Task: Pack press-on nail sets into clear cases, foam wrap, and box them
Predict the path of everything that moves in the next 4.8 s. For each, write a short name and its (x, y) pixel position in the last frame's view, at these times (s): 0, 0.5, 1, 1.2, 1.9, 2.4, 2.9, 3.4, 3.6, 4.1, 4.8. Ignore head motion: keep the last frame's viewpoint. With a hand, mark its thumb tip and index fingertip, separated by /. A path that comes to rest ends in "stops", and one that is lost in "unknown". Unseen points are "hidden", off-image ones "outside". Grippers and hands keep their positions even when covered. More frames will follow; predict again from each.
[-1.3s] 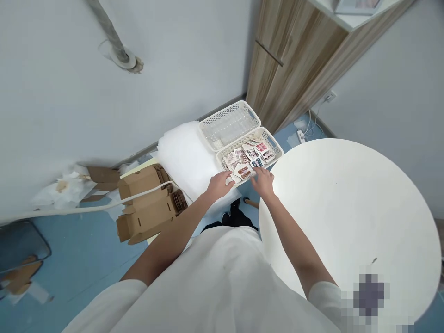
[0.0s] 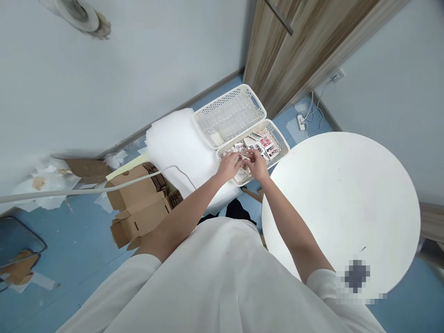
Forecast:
card of red-brown press-on nails: (245, 159) (248, 191) (288, 233) (305, 248) (324, 266) (321, 250) (305, 222) (280, 202) (275, 198) (278, 199) (288, 182)
left hand: (240, 162)/(241, 154) (240, 192)/(240, 191) (279, 232)/(275, 227) (297, 247)/(291, 241) (325, 258)/(320, 254) (319, 245)/(314, 244) (300, 218)/(300, 213) (274, 205)/(279, 196) (268, 201)/(274, 191) (264, 207)/(269, 198) (272, 193)/(278, 182)
right hand: (245, 161)/(247, 152) (259, 193)/(263, 183) (285, 246)/(289, 238) (301, 259)/(301, 251) (334, 265)/(328, 251) (333, 258)/(328, 244) (299, 234)/(314, 221) (275, 210)/(287, 199) (272, 206)/(282, 195) (265, 210)/(273, 203) (275, 195)/(280, 188)

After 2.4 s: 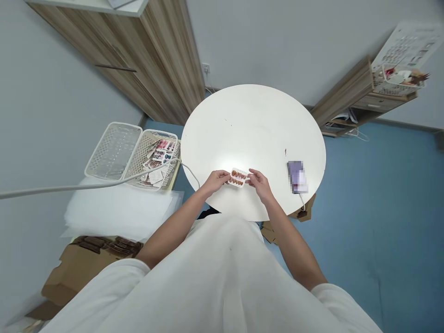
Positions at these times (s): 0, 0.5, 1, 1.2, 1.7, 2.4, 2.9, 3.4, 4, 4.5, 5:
card of red-brown press-on nails: (237, 178) (217, 170) (202, 173) (201, 173) (201, 172) (198, 155) stops
left hand: (233, 176)/(233, 178) (211, 171)/(213, 167) (200, 179)/(201, 170) (199, 180)/(199, 170) (198, 187)/(199, 177) (195, 172)/(195, 161) (195, 172)/(194, 162) (192, 193)/(183, 183) (160, 216)/(156, 208) (132, 215)/(130, 208) (112, 187)/(111, 181)
right hand: (249, 175)/(248, 169) (222, 181)/(227, 164) (207, 182)/(210, 167) (207, 181)/(209, 167) (201, 188)/(205, 178) (199, 171)/(202, 164) (199, 173)/(202, 164) (207, 192)/(204, 186) (178, 205)/(176, 204) (146, 199)/(145, 193) (121, 178)/(122, 174)

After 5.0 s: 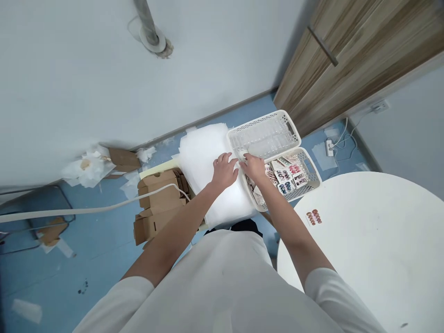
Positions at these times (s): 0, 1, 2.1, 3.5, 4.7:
clear hinged plastic case: hidden (242, 157) (277, 265) (340, 330) (349, 323)
left hand: (236, 170)/(237, 161) (238, 166)/(235, 154) (270, 277)/(265, 262) (346, 322)/(346, 302) (348, 319)/(344, 298)
right hand: (242, 163)/(243, 158) (248, 162)/(248, 156) (304, 287)/(300, 266) outside/(352, 318) outside/(357, 332)

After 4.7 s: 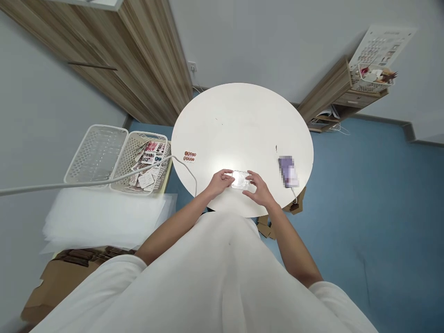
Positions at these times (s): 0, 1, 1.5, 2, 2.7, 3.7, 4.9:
left hand: (235, 180)/(234, 173) (243, 190)/(242, 174) (235, 193)/(235, 189) (234, 195)/(234, 191) (234, 195)/(233, 189) (236, 185)/(235, 177) (186, 169)/(184, 159)
right hand: (243, 194)/(246, 179) (256, 188)/(259, 181) (254, 174)/(252, 179) (250, 177)/(250, 175) (247, 194)/(248, 188) (248, 186)/(249, 176) (201, 171)/(205, 162)

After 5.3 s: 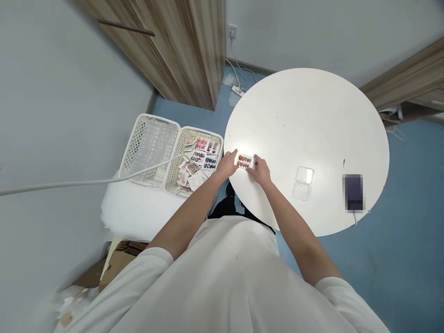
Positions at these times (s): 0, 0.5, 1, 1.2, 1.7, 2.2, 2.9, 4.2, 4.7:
card of red-brown press-on nails: (244, 161) (245, 160) (246, 163) (253, 166) (286, 194) (302, 194) (300, 190) (302, 204) (281, 214)
clear hinged plastic case: (302, 189) (302, 189) (302, 189) (302, 189) (302, 189) (302, 189) (301, 186) (302, 199) (282, 209)
left hand: (237, 167)/(237, 151) (238, 166)/(241, 154) (239, 167)/(242, 154) (245, 172)/(248, 158) (276, 199)/(279, 184) (294, 201)/(296, 187) (293, 196)/(296, 183) (295, 196)/(291, 196) (273, 205)/(268, 199)
right hand: (248, 169)/(253, 156) (251, 169)/(252, 156) (251, 171)/(254, 157) (255, 176)/(261, 158) (287, 202)/(291, 185) (302, 201)/(304, 186) (300, 197)/(300, 185) (308, 203)/(305, 194) (291, 214)/(290, 203)

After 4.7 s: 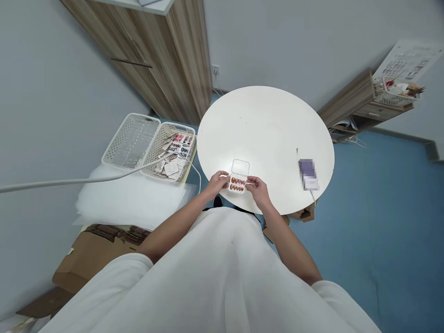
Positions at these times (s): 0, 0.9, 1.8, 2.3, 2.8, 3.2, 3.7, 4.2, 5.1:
card of red-brown press-on nails: (237, 184) (230, 189) (239, 185) (252, 182) (257, 179) (255, 175) (225, 163) (210, 156) (206, 151)
clear hinged plastic case: (238, 180) (231, 188) (239, 184) (252, 181) (257, 179) (255, 175) (225, 163) (210, 157) (206, 151)
left hand: (232, 178)/(229, 176) (226, 183)/(226, 184) (233, 179)/(235, 180) (249, 184)/(247, 184) (252, 183)/(251, 184) (248, 180)/(244, 170) (220, 170)/(217, 160) (208, 164)/(205, 156) (205, 167)/(200, 158)
right hand: (246, 185)/(248, 178) (241, 185)/(241, 180) (247, 186)/(248, 180) (259, 182)/(258, 177) (261, 182)/(261, 175) (259, 179)/(260, 171) (230, 169)/(232, 162) (214, 165)/(219, 157) (211, 166)/(218, 154)

